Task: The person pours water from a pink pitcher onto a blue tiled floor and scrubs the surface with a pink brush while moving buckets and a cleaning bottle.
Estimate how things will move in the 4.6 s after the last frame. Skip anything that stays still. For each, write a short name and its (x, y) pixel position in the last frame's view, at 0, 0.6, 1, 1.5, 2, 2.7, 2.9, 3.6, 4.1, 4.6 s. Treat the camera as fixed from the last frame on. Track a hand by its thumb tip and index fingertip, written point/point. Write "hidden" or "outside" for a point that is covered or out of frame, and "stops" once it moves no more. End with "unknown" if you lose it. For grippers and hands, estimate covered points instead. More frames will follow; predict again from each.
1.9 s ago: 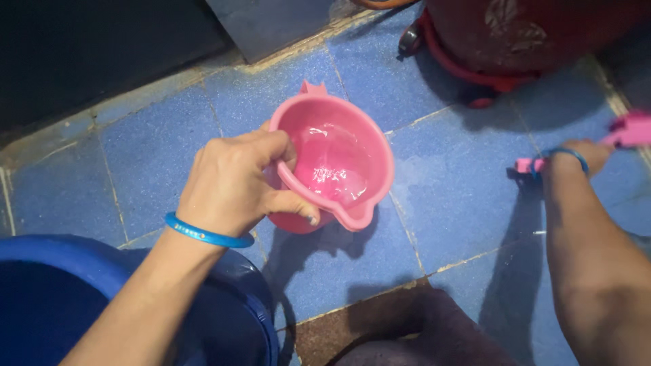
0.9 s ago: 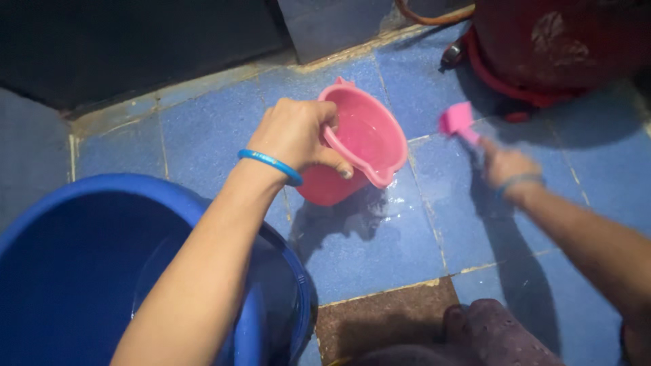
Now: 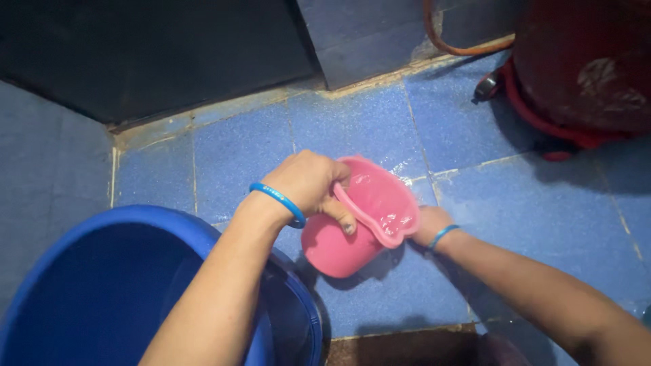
pink plastic pitcher: (360, 218) (336, 119) (343, 129) (344, 132) (338, 134) (338, 191) (347, 171) (325, 132) (335, 137) (327, 143)
pink scrub brush: (394, 198) (332, 210) (423, 110) (433, 86) (422, 92) (408, 100) (370, 124) (396, 102) (417, 84) (450, 78)
left hand: (349, 236)/(335, 194) (340, 153)/(298, 127) (348, 159)/(307, 135) (348, 163)/(309, 134) (347, 164)/(306, 139) (342, 204)/(312, 174) (354, 174)/(317, 157) (330, 149)/(297, 128) (336, 152)/(304, 132) (330, 153)/(298, 130)
right hand: (405, 221)/(403, 214) (352, 224)/(343, 212) (422, 150)/(430, 127) (442, 100)/(433, 88) (348, 154)/(356, 148) (408, 118)/(406, 117) (379, 136)/(380, 133) (351, 145)/(357, 135) (441, 113)/(428, 87) (461, 87)/(461, 85)

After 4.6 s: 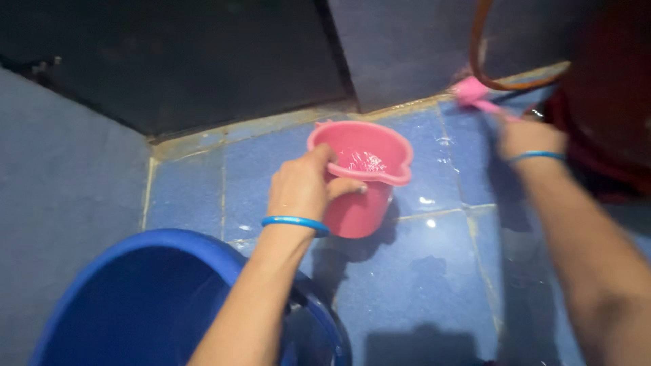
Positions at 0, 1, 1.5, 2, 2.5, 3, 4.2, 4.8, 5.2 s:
pink scrub brush: (490, 107) (445, 113) (445, 117) (418, 112) (390, 103) hidden hidden (407, 123) (439, 116)
right hand: (502, 117)/(502, 115) (457, 129)/(447, 121) (448, 154)/(449, 133) (423, 116)/(421, 120) (383, 140)/(389, 130) (403, 154)/(409, 144) (385, 150)/(388, 138) (408, 151)/(418, 139) (458, 133)/(461, 119)

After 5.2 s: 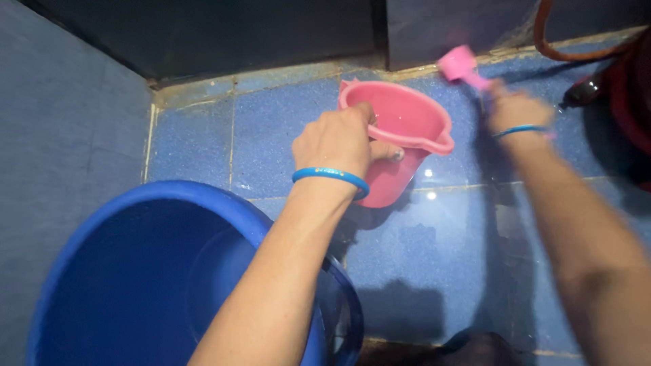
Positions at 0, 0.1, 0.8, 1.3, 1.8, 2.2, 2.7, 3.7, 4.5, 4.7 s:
pink plastic pitcher: (394, 140) (396, 137) (386, 142) (392, 144) (393, 142) (397, 150) (413, 217) (413, 139) (396, 133) (402, 132)
pink scrub brush: (476, 80) (547, 68) (439, 88) (531, 145) (578, 171) (526, 139) (546, 142) hidden (510, 73) (482, 82)
left hand: (396, 159)/(367, 128) (400, 157)/(368, 126) (392, 155)/(360, 128) (394, 158)/(363, 129) (393, 157)/(363, 129) (396, 173)/(371, 142) (397, 237)/(398, 198) (417, 162)/(384, 126) (407, 154)/(366, 124) (406, 151)/(365, 126)
right hand: (495, 101)/(500, 87) (551, 97)/(569, 84) (459, 102)/(458, 103) (550, 187)/(554, 156) (584, 223)/(593, 189) (523, 186)/(534, 148) (532, 182)/(555, 156) (448, 176)/(446, 167) (516, 106)/(525, 93) (474, 112)/(490, 101)

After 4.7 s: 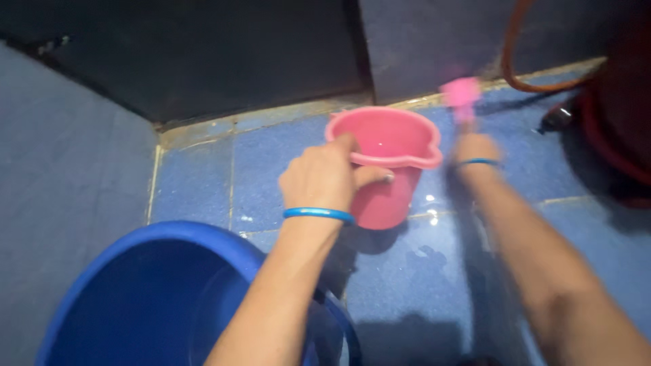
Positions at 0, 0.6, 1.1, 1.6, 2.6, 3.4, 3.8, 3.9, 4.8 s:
pink plastic pitcher: (384, 164) (377, 165) (370, 160) (366, 162) (374, 172) (361, 169) (349, 165) (347, 164) (371, 178)
pink scrub brush: (465, 111) (456, 116) (472, 109) hidden hidden (423, 138) (344, 227) (381, 201) (525, 211)
left hand: (389, 181)/(351, 159) (383, 171)/(345, 154) (378, 168)/(341, 155) (379, 170)/(341, 151) (380, 177)/(346, 158) (373, 174)/(338, 156) (366, 177)/(332, 152) (363, 172)/(333, 149) (387, 196)/(353, 168)
right hand: (460, 139)/(475, 128) (455, 138)/(463, 133) (477, 132)/(485, 122) (378, 159)/(381, 151) (370, 194)/(373, 175) (431, 152)/(439, 158) (374, 241)/(360, 229) (397, 201)/(413, 213) (531, 249)/(544, 226)

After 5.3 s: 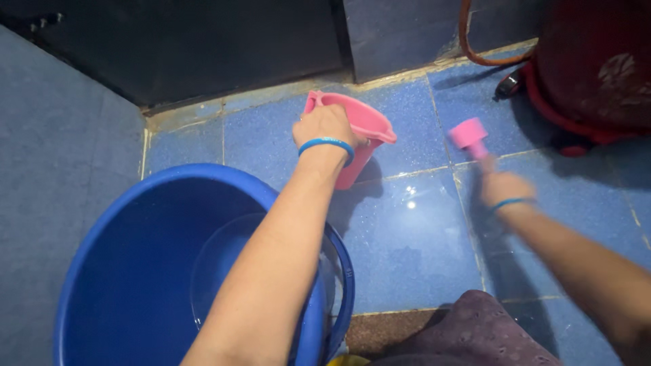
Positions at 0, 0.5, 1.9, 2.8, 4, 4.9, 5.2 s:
pink plastic pitcher: (352, 135) (351, 129) (375, 181) (362, 100) (353, 91) (349, 92) (348, 93)
pink scrub brush: (477, 149) (476, 166) hidden (477, 104) (443, 95) (413, 143) (444, 154)
left hand: (367, 143)/(337, 125) (365, 135)/(331, 118) (380, 164)/(355, 144) (371, 120)/(341, 93) (367, 109)/(340, 85) (367, 108)/(336, 87) (371, 124)/(344, 91)
right hand: (481, 175)/(489, 164) (482, 195)/(488, 179) (367, 193)/(363, 176) (477, 124)/(489, 111) (444, 112)/(455, 104) (430, 171)/(430, 163) (459, 180)/(461, 173)

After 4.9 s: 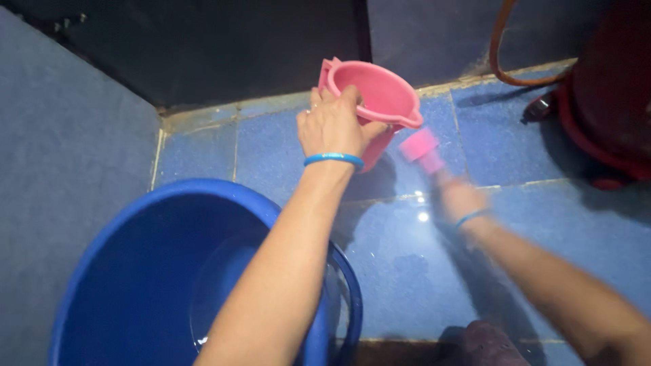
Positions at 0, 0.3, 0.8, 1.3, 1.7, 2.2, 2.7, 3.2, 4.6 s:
pink plastic pitcher: (370, 110) (369, 111) (378, 122) (382, 121) (380, 124) (375, 136) (374, 145) (361, 120) (261, 341)
pink scrub brush: (431, 163) (463, 177) (359, 204) (394, 214) (526, 205) (398, 213) (412, 202) (536, 147) (464, 209)
left hand: (388, 128)/(356, 104) (390, 145)/(364, 108) (391, 133)/(386, 128) (393, 152)/(385, 120) (395, 154)/(385, 125) (383, 156)/(374, 135) (413, 165)/(400, 150) (385, 125)/(371, 121) (288, 341)/(275, 300)
right hand: (447, 194)/(448, 186) (478, 207)/(481, 200) (388, 218)/(386, 213) (414, 233)/(417, 234) (537, 248)/(545, 227) (427, 239)/(414, 224) (422, 230)/(419, 220) (536, 181)/(547, 166) (478, 253)/(469, 232)

